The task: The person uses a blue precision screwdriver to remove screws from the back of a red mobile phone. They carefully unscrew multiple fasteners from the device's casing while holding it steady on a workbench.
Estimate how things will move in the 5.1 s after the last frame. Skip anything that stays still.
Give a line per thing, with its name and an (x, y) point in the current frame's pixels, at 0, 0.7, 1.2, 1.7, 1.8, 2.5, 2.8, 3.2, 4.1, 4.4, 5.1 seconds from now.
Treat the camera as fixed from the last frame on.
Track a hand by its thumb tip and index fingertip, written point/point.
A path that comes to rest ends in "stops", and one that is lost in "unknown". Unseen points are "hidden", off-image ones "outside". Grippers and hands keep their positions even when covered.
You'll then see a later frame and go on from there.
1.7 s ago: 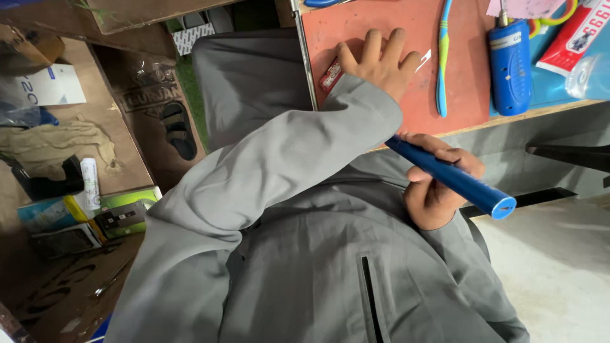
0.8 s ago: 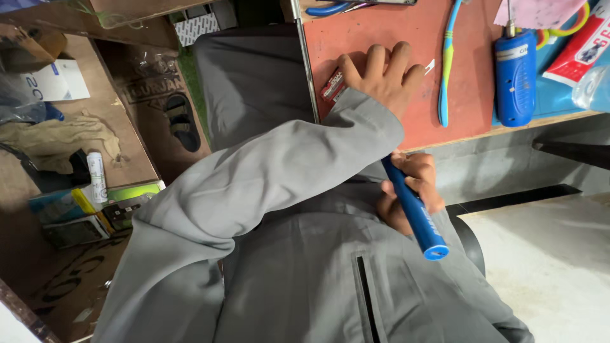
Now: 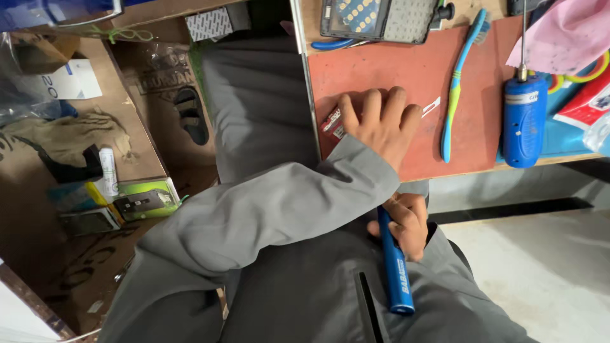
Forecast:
blue precision screwdriver: (393, 255) (393, 255) (444, 247) (491, 225) (491, 216) (492, 227) (481, 241) (467, 252) (482, 263) (504, 238) (503, 234)
red mobile phone: (351, 131) (356, 131) (374, 137) (375, 139) (377, 138) (376, 138) (377, 141) (377, 138) (373, 135) (367, 131) (367, 135)
left hand: (400, 144)/(408, 110) (405, 136)/(414, 109) (402, 149)/(416, 117) (396, 137)/(412, 122) (391, 141)/(412, 123) (396, 145)/(409, 127) (393, 147)/(411, 129) (391, 149)/(411, 127) (397, 145)/(414, 126) (397, 159)/(405, 149) (393, 169)/(405, 153)
right hand: (364, 219)/(395, 222) (365, 219)/(399, 225) (408, 224)/(438, 222) (470, 217)/(491, 205) (479, 210)/(494, 197) (475, 223)/(495, 205) (457, 231)/(485, 219) (437, 238)/(471, 231) (450, 250)/(490, 240) (473, 225)/(507, 217) (470, 222)/(503, 214)

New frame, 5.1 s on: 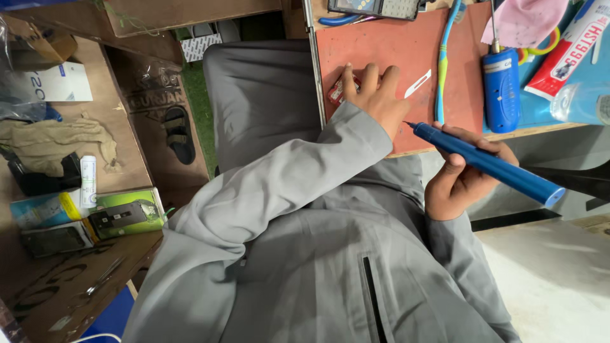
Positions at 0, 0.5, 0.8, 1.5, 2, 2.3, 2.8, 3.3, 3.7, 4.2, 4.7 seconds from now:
blue precision screwdriver: (484, 161) (480, 159) (477, 158) (480, 137) (472, 136) (473, 128) (468, 128) (466, 143) (511, 149) (529, 157) (462, 157)
red mobile phone: (358, 103) (358, 104) (357, 104) (355, 102) (353, 104) (356, 105) (371, 111) (372, 108) (374, 112) (405, 122) (428, 159)
left hand: (382, 133)/(392, 117) (386, 131)/(393, 117) (390, 118)/(392, 113) (387, 118)/(389, 113) (385, 119)/(386, 114) (384, 122)/(384, 120) (382, 138)/(387, 116) (376, 139)/(392, 110) (366, 144)/(391, 110) (396, 151)/(418, 104) (423, 180)/(443, 140)
right hand: (456, 153)/(481, 147) (454, 151)/(478, 145) (449, 151)/(474, 145) (445, 126)/(462, 124) (435, 127)/(459, 121) (433, 120)/(450, 115) (429, 122)/(451, 117) (430, 136)/(453, 126) (477, 138)/(501, 130) (518, 151)/(521, 141) (431, 167)/(442, 145)

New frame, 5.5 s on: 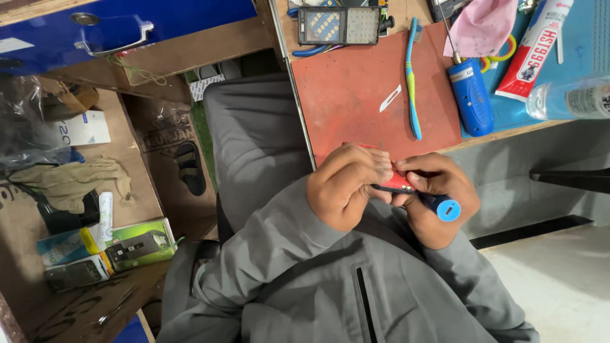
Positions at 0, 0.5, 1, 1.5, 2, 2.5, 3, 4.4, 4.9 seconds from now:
blue precision screwdriver: (434, 200) (432, 211) (426, 203) (415, 156) (421, 148) (534, 278) (473, 164) (410, 166) (405, 155)
red mobile phone: (389, 177) (380, 169) (379, 166) (377, 140) (371, 133) (371, 133) (375, 143) (341, 108) (338, 101)
left hand: (379, 179)/(382, 174) (375, 185)/(377, 184) (371, 178)/(374, 174) (365, 149)/(361, 142) (364, 142)/(356, 135) (364, 143)/(354, 136) (358, 148)/(361, 142) (347, 142)/(348, 137) (342, 146)/(344, 141)
right hand: (394, 181)/(413, 174) (405, 188)/(410, 187) (389, 185)/(404, 181) (387, 158)/(396, 145) (392, 179)/(394, 173) (429, 211)/(447, 198) (432, 192)/(431, 197) (400, 195)/(406, 189) (392, 182)/(403, 189)

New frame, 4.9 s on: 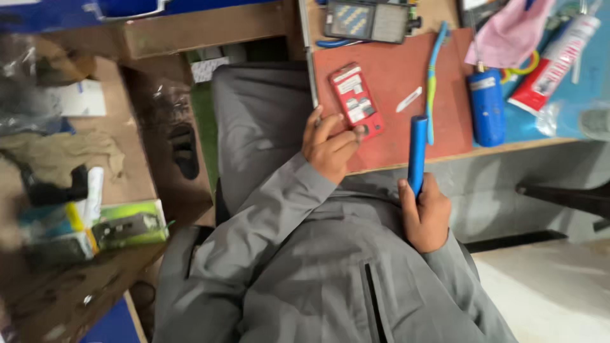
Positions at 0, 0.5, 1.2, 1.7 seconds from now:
blue precision screwdriver: (417, 160) (412, 161) (423, 191) (432, 207)
red mobile phone: (356, 101) (355, 111) (276, 148) hidden
left hand: (356, 146)/(359, 141) (358, 125)/(382, 109) (293, 157)/(267, 117) unknown
right hand: (402, 185)/(411, 193) (402, 182)/(403, 195) (415, 215)/(417, 212) (425, 232)/(430, 220)

